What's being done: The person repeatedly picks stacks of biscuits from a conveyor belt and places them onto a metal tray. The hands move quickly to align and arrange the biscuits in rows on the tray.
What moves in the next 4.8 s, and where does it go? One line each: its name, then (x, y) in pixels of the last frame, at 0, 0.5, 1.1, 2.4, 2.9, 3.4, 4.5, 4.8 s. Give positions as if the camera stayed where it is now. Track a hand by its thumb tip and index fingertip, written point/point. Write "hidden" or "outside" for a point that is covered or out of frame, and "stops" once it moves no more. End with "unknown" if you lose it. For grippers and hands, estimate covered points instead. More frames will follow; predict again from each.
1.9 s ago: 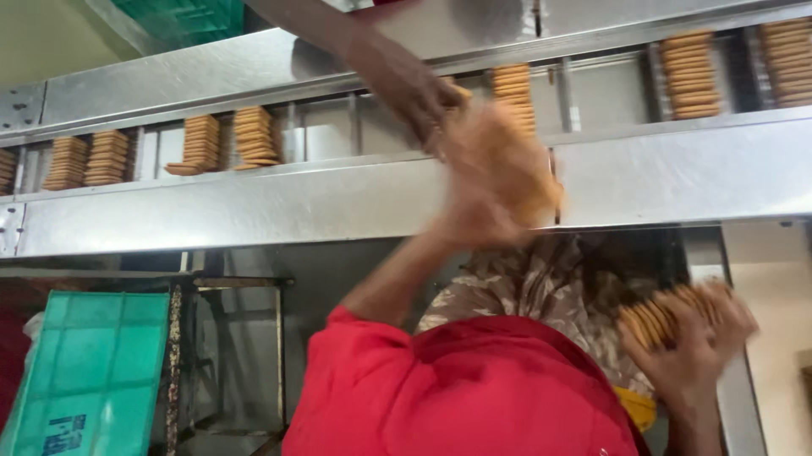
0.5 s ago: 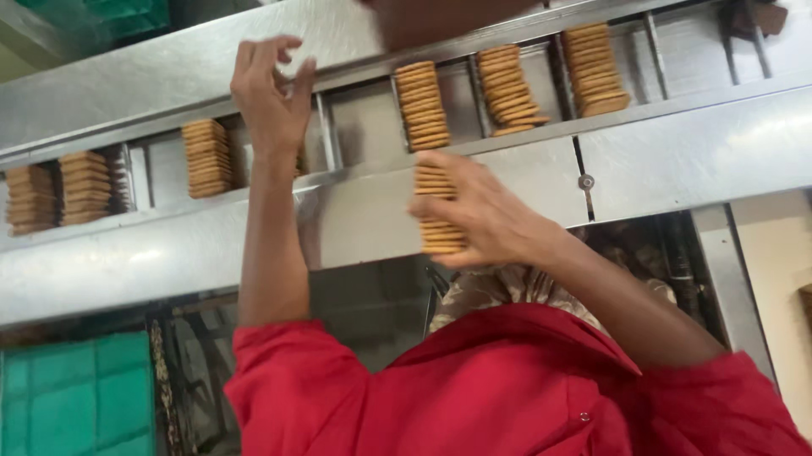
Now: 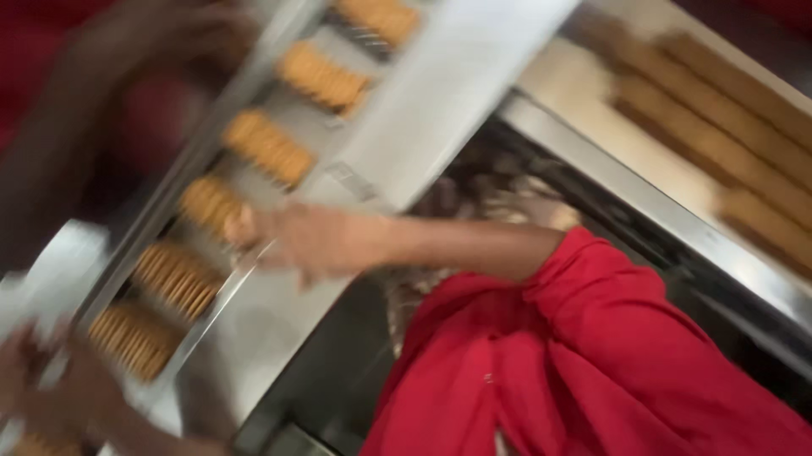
stack of biscuits: hidden (627, 106) (603, 119) (223, 268) hidden hidden hidden hidden
stack of biscuits: hidden (671, 136) (664, 135) (307, 201) hidden hidden hidden hidden
stack of biscuits: hidden hidden hidden hidden (663, 197) (663, 197) (708, 205) (656, 209)
stack of biscuits: hidden hidden hidden hidden (732, 224) (732, 224) (789, 252) (740, 259)
left hand: (83, 306)/(60, 305) (566, 177)/(573, 142) (623, 147)/(616, 117) (284, 286)/(255, 240) (320, 343)/(266, 316) (651, 240)/(675, 206) (730, 220)/(730, 187) (674, 251)/(692, 215)
right hand: (300, 288)/(242, 263) (660, 172)/(705, 132) (626, 161)/(647, 121) (341, 240)/(282, 206) (464, 282)/(437, 243) (767, 282)/(791, 268) (733, 257)/(770, 233) (700, 263)/(732, 239)

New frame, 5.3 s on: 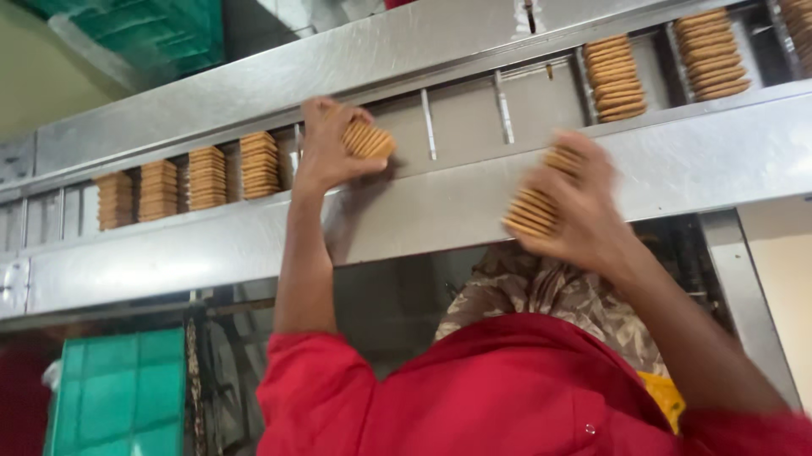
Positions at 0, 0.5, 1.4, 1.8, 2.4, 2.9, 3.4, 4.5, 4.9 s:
stack of biscuits: (362, 139) (441, 135) hidden hidden hidden hidden hidden hidden hidden
stack of biscuits: (543, 193) (507, 113) hidden hidden hidden hidden hidden hidden hidden
stack of biscuits: hidden hidden (772, 348) (745, 336) (750, 384) (353, 182) (392, 181) hidden hidden
stack of biscuits: hidden hidden outside (798, 402) (790, 415) (552, 263) (472, 174) hidden hidden
left hand: (386, 169)/(373, 124) (427, 174)/(405, 108) (748, 367)/(800, 349) (757, 376)/(780, 349) (744, 420)/(792, 398) (391, 227)/(370, 182) (369, 224)/(348, 153) outside outside
right hand: (519, 236)/(533, 189) (496, 211)/(488, 147) outside (742, 381)/(789, 383) (737, 401)/(793, 409) (518, 302)/(530, 257) (468, 215)/(444, 154) outside outside

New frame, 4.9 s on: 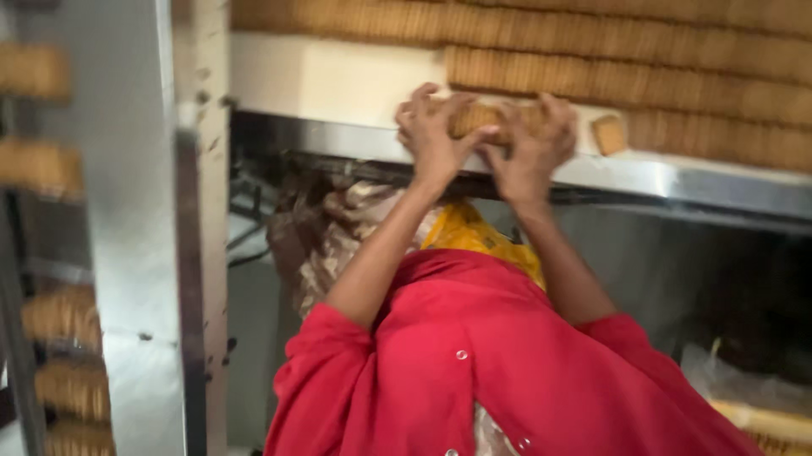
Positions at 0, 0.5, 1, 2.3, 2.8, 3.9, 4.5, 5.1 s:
stack of biscuits: (450, 118) (407, 114) outside hidden hidden hidden hidden hidden
stack of biscuits: (527, 123) (505, 139) (93, 303) hidden hidden hidden hidden hidden
stack of biscuits: hidden hidden hidden (366, 101) (372, 111) (79, 362) outside outside
stack of biscuits: hidden hidden hidden (438, 122) (452, 111) (147, 338) outside outside
left hand: (493, 136)/(470, 105) (435, 141)/(420, 100) (7, 415)/outside (368, 157)/(352, 104) (405, 129)/(383, 91) (67, 435)/outside outside outside
right hand: (482, 152)/(504, 113) (488, 158)/(504, 129) (152, 325)/(66, 313) (470, 141)/(478, 88) (430, 141)/(420, 90) (206, 333)/(150, 320) outside (56, 403)/(6, 429)

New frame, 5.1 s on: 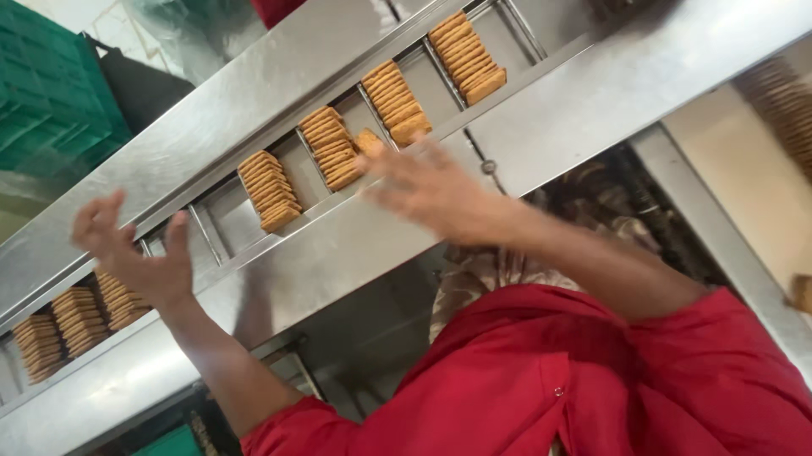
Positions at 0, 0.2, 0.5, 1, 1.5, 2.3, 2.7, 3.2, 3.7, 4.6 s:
stack of biscuits: hidden hidden hidden hidden (802, 303) (749, 291) (749, 274) (480, 187) (289, 160) hidden
stack of biscuits: hidden hidden hidden hidden outside (796, 348) (810, 344) (630, 227) (351, 118) hidden
left hand: (202, 210)/(140, 189) (356, 154)/(354, 123) (447, 119)/(446, 96) (575, 59)/(582, 46) (730, 293)/(758, 257) (750, 327)/(758, 289) (760, 301)/(773, 262) (520, 222)/(521, 186) (328, 201)/(313, 145) (750, 244)/(801, 197)
right hand: (406, 191)/(368, 176) (473, 96)/(459, 71) (505, 75)/(498, 46) (625, 102)/(623, 58) (759, 351)/(777, 341) (733, 339)/(786, 321) (752, 329)/outside (582, 258)/(608, 218) (375, 163)/(321, 120) outside

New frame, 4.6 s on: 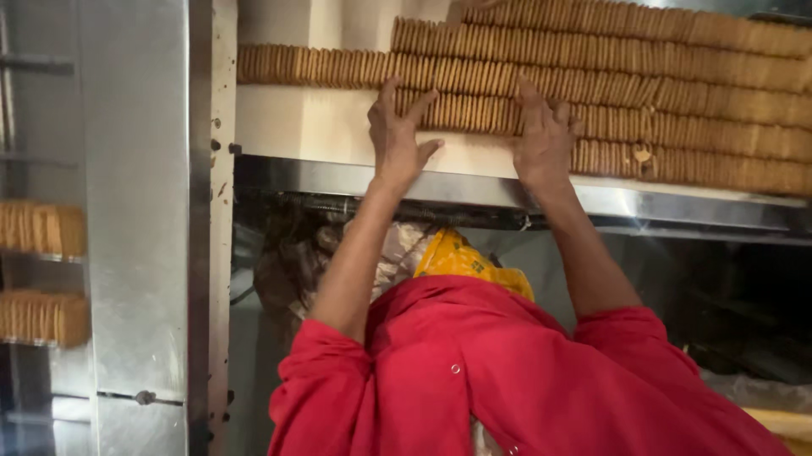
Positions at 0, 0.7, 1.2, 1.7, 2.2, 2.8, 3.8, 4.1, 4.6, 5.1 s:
stack of biscuits: (421, 109) (383, 148) (390, 149) (381, 150) (378, 153) (253, 181) hidden hidden hidden hidden
stack of biscuits: (488, 115) (446, 139) (446, 139) (446, 139) (445, 139) (326, 170) hidden hidden hidden hidden
stack of biscuits: hidden hidden hidden hidden hidden hidden (448, 256) (448, 256) (471, 227) (412, 265)
left hand: (441, 149)/(431, 95) (414, 147)/(400, 123) (415, 184)/(404, 128) (399, 179)/(393, 129) (408, 180)/(398, 131) (323, 206)/(279, 156) (213, 334)/(198, 297) (413, 265)/(413, 225) (419, 237)/(424, 198) (433, 231)/(403, 182)
right hand: (522, 141)/(525, 88) (512, 138)/(500, 118) (492, 136)/(485, 124) (480, 129)/(475, 102) (473, 148)/(463, 111) (318, 207)/(298, 164) (367, 281)/(347, 260) (504, 230)/(507, 201) (492, 217)/(478, 194) (430, 229)/(422, 189)

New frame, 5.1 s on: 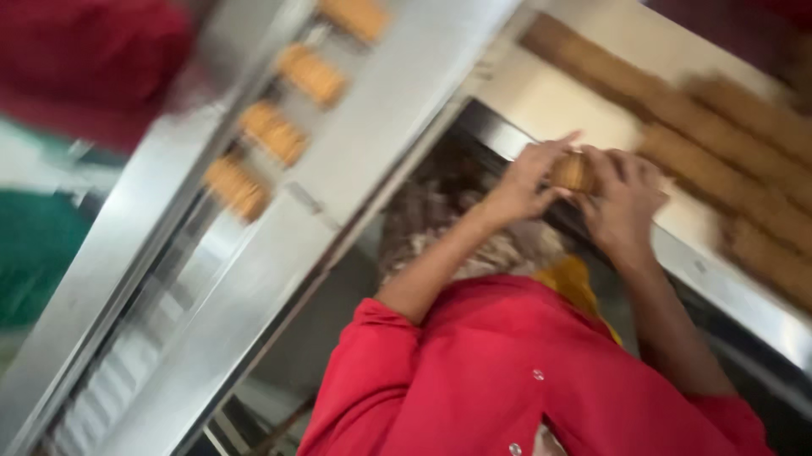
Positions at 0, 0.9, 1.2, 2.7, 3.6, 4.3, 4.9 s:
stack of biscuits: (586, 174) (190, 64) hidden hidden hidden hidden hidden
small bunch of biscuits: hidden (186, 201) (342, 184) (324, 147) (538, 244) (624, 219) (580, 200)
stack of biscuits: hidden hidden (590, 130) (396, 101) hidden hidden hidden
stack of biscuits: hidden hidden hidden hidden (654, 204) (672, 238) (635, 223)
left hand: (567, 194)/(567, 134) (212, 208)/(152, 194) (356, 202)/(322, 162) (363, 166)/(324, 121) (536, 263)/(562, 232) (619, 235)/(643, 198) (585, 238)/(609, 194)
right hand: (563, 193)/(579, 149) (257, 79)/(229, 20) (385, 151)/(370, 118) (397, 132)/(385, 80) (614, 218)/(652, 188) (624, 247)/(661, 210) (669, 262)/(679, 224)

